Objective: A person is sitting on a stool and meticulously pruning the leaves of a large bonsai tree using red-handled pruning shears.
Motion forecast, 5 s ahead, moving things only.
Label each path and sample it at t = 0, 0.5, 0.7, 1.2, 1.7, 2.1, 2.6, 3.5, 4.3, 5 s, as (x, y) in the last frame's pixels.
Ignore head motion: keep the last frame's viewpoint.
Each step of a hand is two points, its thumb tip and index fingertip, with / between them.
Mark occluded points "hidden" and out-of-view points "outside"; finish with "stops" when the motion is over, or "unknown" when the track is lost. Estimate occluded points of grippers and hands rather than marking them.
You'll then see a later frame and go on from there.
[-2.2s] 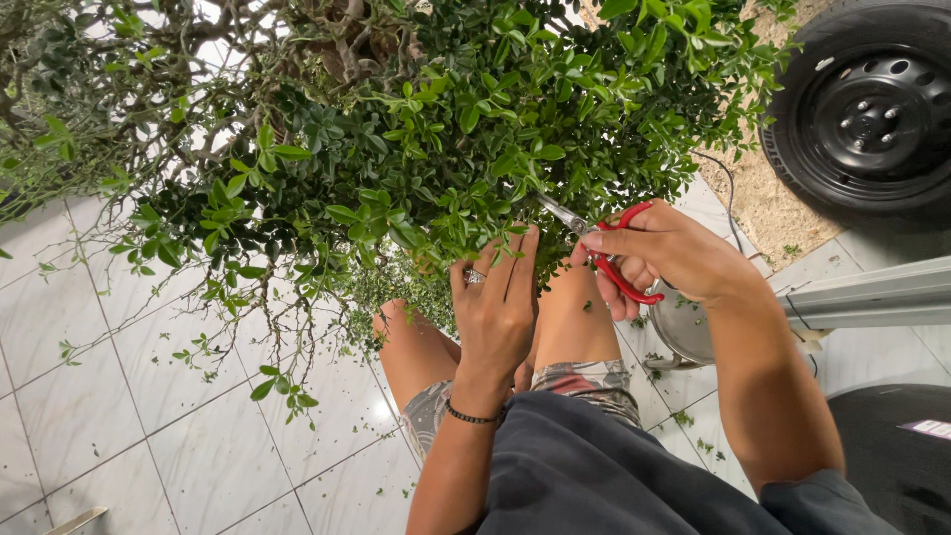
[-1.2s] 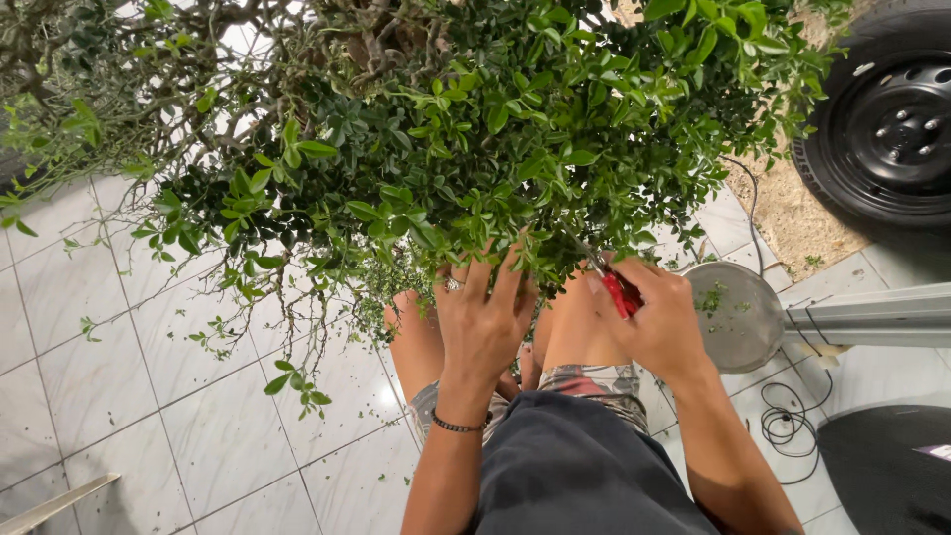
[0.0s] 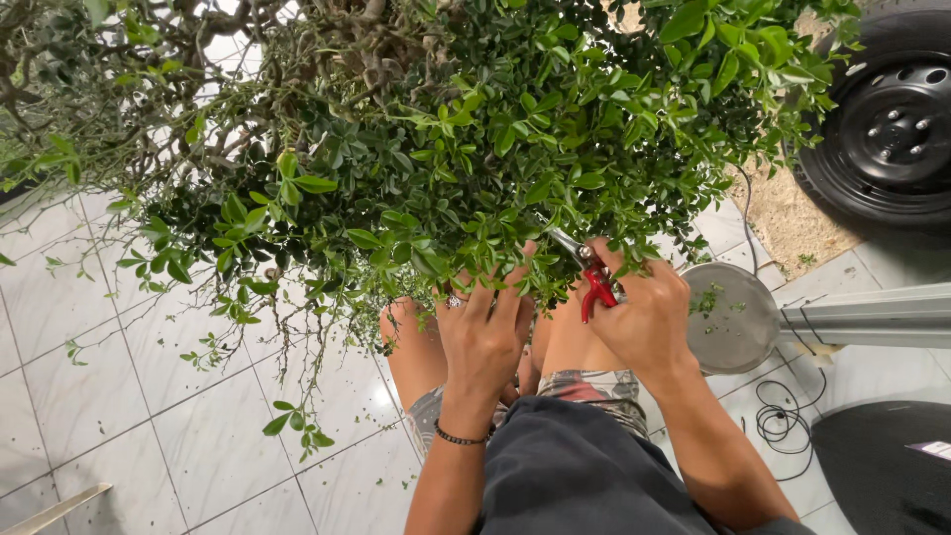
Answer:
red-handled pruning shears: (591, 266) (588, 273) (576, 282) (573, 275) (570, 278) (569, 280) (600, 278) (563, 265) (561, 258) (557, 246)
right hand: (593, 285)/(593, 251) (586, 298)/(581, 272) (564, 298)/(559, 317) (563, 288)/(562, 308) (566, 279)/(541, 294) (568, 286)/(539, 301) (592, 291)/(578, 325) (562, 255)/(563, 280) (552, 262)/(548, 280) (550, 247)/(538, 266)

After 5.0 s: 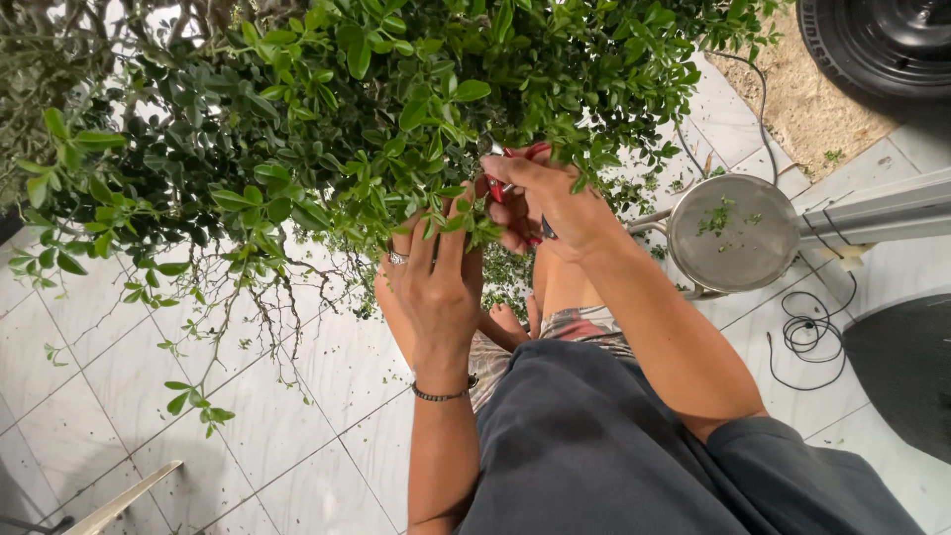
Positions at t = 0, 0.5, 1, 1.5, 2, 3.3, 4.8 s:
red-handled pruning shears: (502, 175) (513, 184) (509, 173) (517, 177) (572, 223) (569, 269) (561, 228)
left hand: (467, 235)/(466, 210) (465, 234)/(466, 209) (455, 239)/(465, 207) (458, 235)/(462, 207) (469, 243)/(465, 221) (449, 260)/(452, 250) (457, 258)/(455, 251)
right hand: (492, 178)/(487, 201) (509, 186)/(503, 226) (509, 171)/(496, 219) (512, 165)/(494, 203) (573, 249)/(572, 212) (583, 270)/(566, 244) (610, 245)/(553, 189)

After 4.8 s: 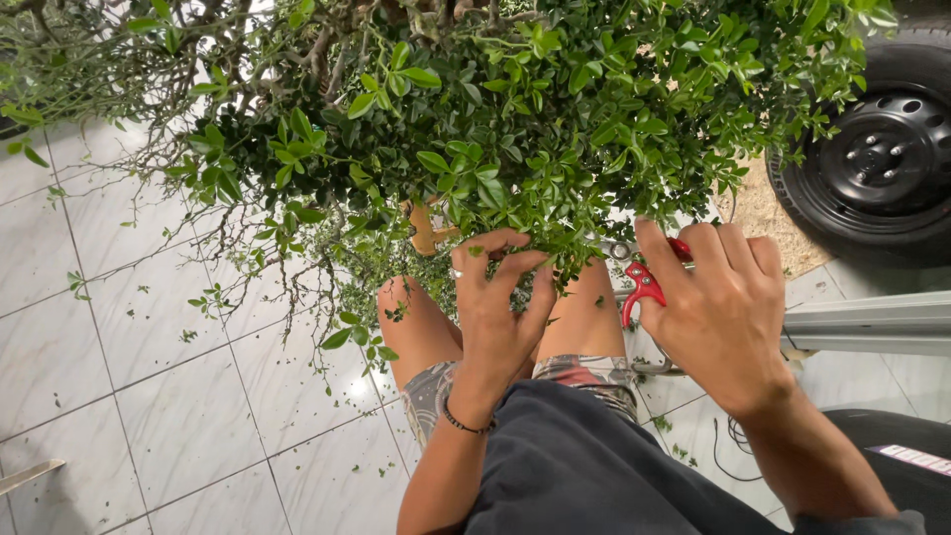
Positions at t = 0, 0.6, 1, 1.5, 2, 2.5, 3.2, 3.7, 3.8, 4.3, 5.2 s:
red-handled pruning shears: (640, 267) (645, 279) (641, 279) (657, 289) (619, 299) (621, 299) (604, 299) (597, 294) (596, 294) (598, 298) (577, 295)
left hand: (545, 274)/(545, 267) (542, 273)/(541, 265) (543, 271)/(542, 264) (528, 278)/(529, 263) (544, 277)/(553, 276) (557, 282)/(560, 277) (555, 280)/(560, 276) (553, 279)/(561, 272) (553, 280)/(564, 273) (558, 277)/(565, 257) (569, 282)/(571, 257)
right hand: (680, 291)/(646, 232) (699, 297)/(656, 247) (695, 290)/(649, 252) (700, 311)/(668, 270) (621, 296)/(621, 278) (627, 297)/(624, 280) (612, 300)/(604, 272) (609, 296)/(602, 275) (608, 298)/(602, 281) (602, 297)/(607, 272) (571, 291)/(582, 281)

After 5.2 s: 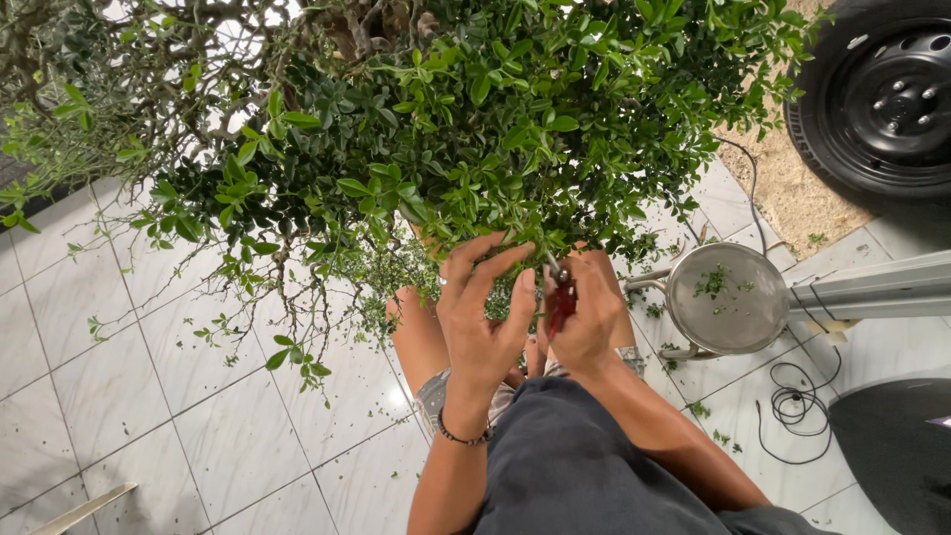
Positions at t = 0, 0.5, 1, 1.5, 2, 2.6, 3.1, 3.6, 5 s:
red-handled pruning shears: (560, 290) (695, 299) (694, 305) (684, 312) (674, 302) (608, 406) (608, 388) (608, 387) (651, 359)
left hand: (527, 280)/(527, 256) (516, 290)/(519, 262) (468, 329)/(484, 320) (416, 306)/(419, 286) (438, 344)/(442, 331) (504, 441)/(522, 420) (509, 453)/(513, 453) (541, 385)/(541, 375) unknown
right hand: (554, 286)/(563, 275) (676, 288)/(683, 271) (676, 305)/(680, 294) (670, 314)/(673, 299) (658, 317)/(656, 304) (600, 419)/(598, 401) (600, 399)/(597, 378) (598, 397)/(598, 389) (637, 369)/(626, 367)

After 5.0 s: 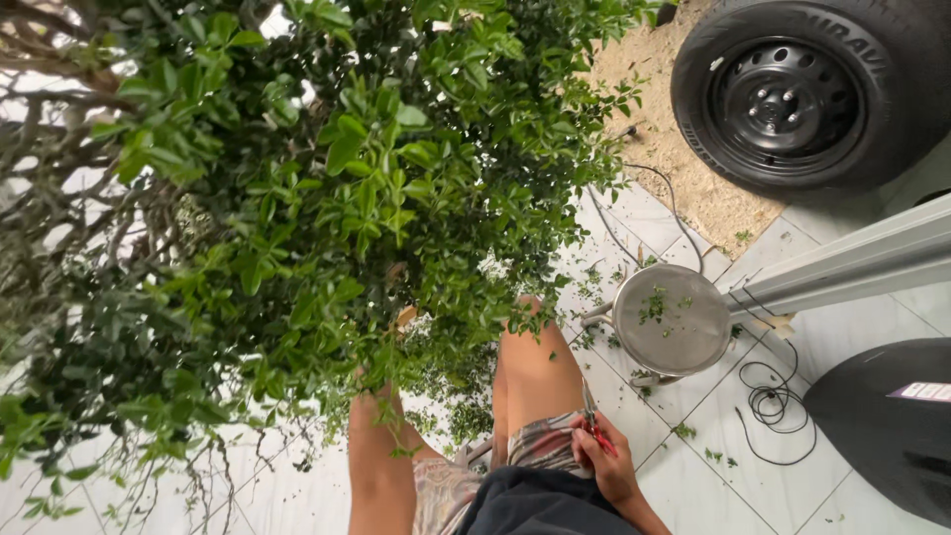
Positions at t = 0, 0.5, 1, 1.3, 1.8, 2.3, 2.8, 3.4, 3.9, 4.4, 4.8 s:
red-handled pruning shears: (593, 424) (612, 433) (607, 440) (610, 443) (609, 452) (657, 455) (638, 482) (450, 447) (445, 441) (441, 449) (422, 453)
large leafy bonsai tree: hidden hidden (287, 199) (304, 225) (285, 310) (317, 285) (288, 327) stops
right hand: (581, 438)/(572, 437) (597, 445)/(586, 444) (595, 449)/(583, 447) (598, 451)/(585, 449) (597, 459)/(585, 459) (641, 456)/(647, 445) (624, 469)/(629, 393) (494, 454)/(445, 427) (472, 445)/(441, 421) (473, 445)/(443, 426) (447, 442)/(427, 429)

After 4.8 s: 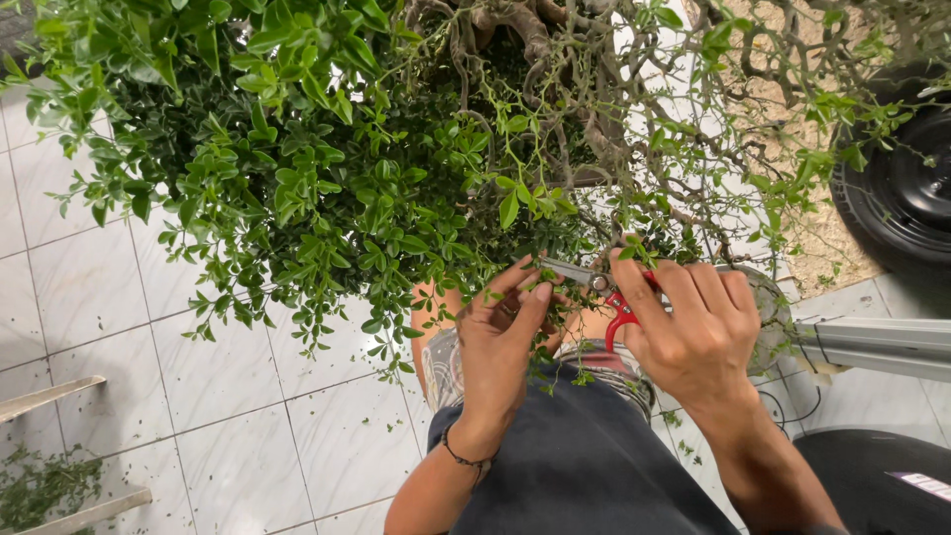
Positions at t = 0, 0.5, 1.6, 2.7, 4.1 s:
red-handled pruning shears: (612, 293) (614, 288) (647, 290) (614, 279) (624, 278)
left hand: (548, 305)/(537, 271) (549, 303)/(537, 269) (539, 266)/(537, 252) (542, 272)/(534, 280) (544, 275)/(553, 271)
right hand: (650, 292)/(626, 273) (653, 295)/(626, 265) (694, 322)/(656, 272) (667, 295)/(620, 253) (664, 309)/(625, 259)

